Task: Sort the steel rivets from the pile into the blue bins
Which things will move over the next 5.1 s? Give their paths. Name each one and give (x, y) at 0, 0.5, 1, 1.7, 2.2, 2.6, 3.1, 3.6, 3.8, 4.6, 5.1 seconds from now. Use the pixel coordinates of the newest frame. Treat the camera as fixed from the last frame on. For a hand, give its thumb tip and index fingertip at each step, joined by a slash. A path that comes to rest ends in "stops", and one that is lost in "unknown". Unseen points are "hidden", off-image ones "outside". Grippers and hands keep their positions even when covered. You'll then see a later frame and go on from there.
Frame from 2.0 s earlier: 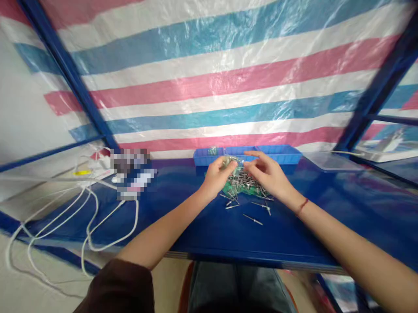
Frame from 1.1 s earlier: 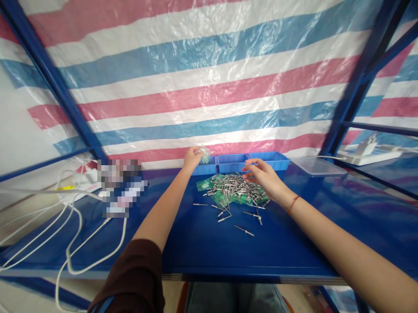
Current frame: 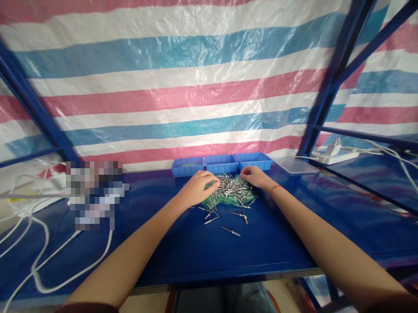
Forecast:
small green plastic packet: (240, 179) (242, 173) (217, 173) (210, 171) (217, 178) (198, 161) hidden hidden hidden hidden hidden
small green plastic packet: (188, 187) (188, 187) (188, 187) (188, 187) (188, 187) (188, 187) (192, 185) (188, 180) (187, 171) (217, 173) (213, 177)
left hand: (219, 184)/(221, 184) (222, 191)/(226, 191) (215, 177)/(216, 178) (210, 170)/(211, 171) (220, 181)/(221, 172) (196, 159)/(192, 155) (192, 176)/(194, 178) (191, 184)/(186, 175) (190, 175)/(189, 168) (215, 168)/(221, 179) (218, 176)/(220, 175)
right hand: (240, 176)/(241, 177) (244, 172)/(243, 173) (218, 179)/(220, 174) (231, 166)/(225, 165) (222, 174)/(223, 167) (241, 165)/(242, 156) (249, 200)/(251, 192) (241, 191)/(243, 186) (232, 180)/(233, 177) (225, 176)/(225, 176) (224, 169)/(221, 169)

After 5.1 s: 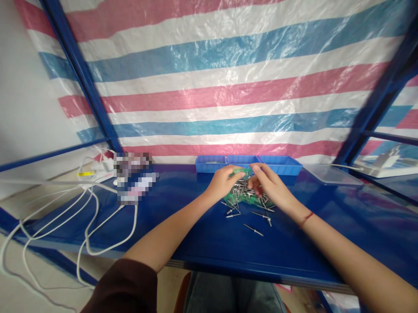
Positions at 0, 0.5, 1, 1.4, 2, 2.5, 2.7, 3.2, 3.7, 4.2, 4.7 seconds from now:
small green plastic packet: (242, 173) (232, 153) hidden hidden hidden hidden hidden hidden hidden hidden hidden
small green plastic packet: hidden hidden hidden (227, 181) (234, 169) (241, 174) (238, 167) (242, 174) (242, 168) (207, 152) hidden
left hand: (244, 174)/(245, 174) (215, 166)/(222, 164) (221, 173)/(223, 174) (229, 178)/(227, 177) (229, 167)/(232, 164) (235, 170)/(238, 164) (240, 171)/(241, 172) (238, 175)/(244, 173) (241, 172)/(241, 171) (204, 153)/(204, 152) (212, 167)/(209, 163)
right hand: (252, 167)/(247, 167) (234, 158)/(233, 152) (235, 163)/(234, 162) (246, 173)/(243, 176) (244, 165)/(242, 177) (242, 171)/(247, 165) (239, 171)/(245, 167) (244, 164)/(244, 177) (241, 168)/(247, 176) (242, 166)/(243, 169) (238, 171)/(238, 174)

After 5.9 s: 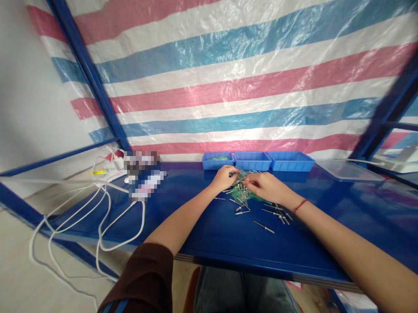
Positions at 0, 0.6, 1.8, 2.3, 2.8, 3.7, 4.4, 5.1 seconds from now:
small green plastic packet: (238, 177) (242, 162) (250, 165) (233, 152) hidden hidden hidden hidden
left hand: (237, 175)/(241, 174) (236, 161)/(239, 156) (243, 164)/(247, 155) (233, 154)/(235, 159) (223, 156)/(219, 158) (236, 176)/(238, 179) (239, 180)/(240, 172) (241, 179)/(237, 178)
right hand: (245, 183)/(250, 190) (246, 171)/(248, 165) (254, 165)/(257, 167) (253, 163)/(256, 164) (259, 172)/(260, 174) (271, 181)/(266, 180) (265, 181)/(263, 182) (262, 181)/(261, 182)

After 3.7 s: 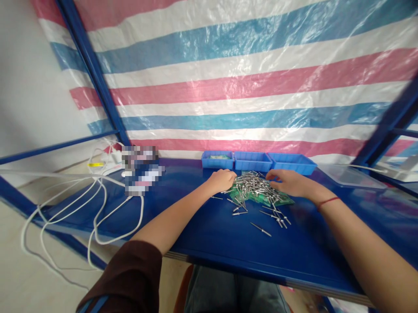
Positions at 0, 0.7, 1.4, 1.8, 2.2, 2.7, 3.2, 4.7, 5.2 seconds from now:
small green plastic packet: hidden hidden (235, 179) (235, 175) (236, 163) (252, 176) (250, 173) (221, 157) hidden
left hand: (235, 176)/(237, 179) (238, 180)/(239, 172) (239, 180)/(236, 178) (238, 175)/(236, 168) (238, 163)/(237, 160) (256, 175)/(260, 172) (242, 156)/(253, 172) (251, 178)/(247, 171) (270, 205)/(267, 186)
right hand: (271, 183)/(265, 182) (264, 182)/(261, 184) (261, 182)/(260, 184) (261, 181)/(260, 182) (251, 169)/(254, 180) (254, 164)/(255, 172) (251, 174)/(242, 172) (287, 199)/(291, 199) unknown

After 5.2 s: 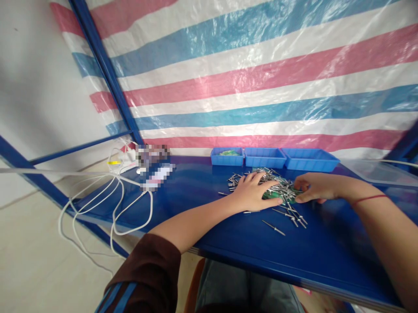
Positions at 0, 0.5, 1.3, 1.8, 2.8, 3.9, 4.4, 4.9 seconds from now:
small green plastic packet: hidden hidden (291, 187) (277, 163) (263, 164) (266, 166) (222, 144) hidden
left hand: (284, 203)/(280, 183) (284, 203)/(280, 184) (284, 204)/(284, 190) (278, 178)/(269, 158) (258, 155)/(266, 163) (265, 164)/(264, 167) (222, 143)/(219, 141) (256, 169)/(259, 169)

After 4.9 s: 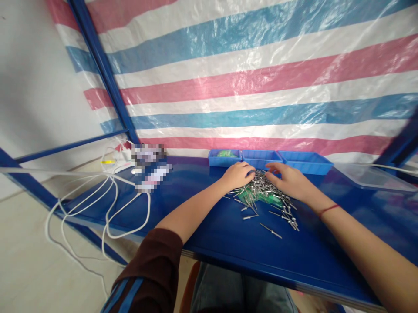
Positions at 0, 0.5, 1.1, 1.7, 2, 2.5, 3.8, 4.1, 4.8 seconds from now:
left hand: (253, 171)/(256, 171) (253, 172)/(255, 171) (258, 168)/(260, 164) (252, 171)/(257, 164) (256, 171)/(258, 167) (254, 174)/(258, 174) (259, 166)/(265, 165) (250, 158)/(257, 163) unknown
right hand: (265, 172)/(264, 168) (260, 174)/(259, 175) (259, 175)/(258, 173) (256, 176)/(255, 171) (256, 176)/(255, 169) (255, 177)/(253, 173) (269, 158)/(265, 170) (270, 162)/(273, 166) (275, 164)/(275, 152)

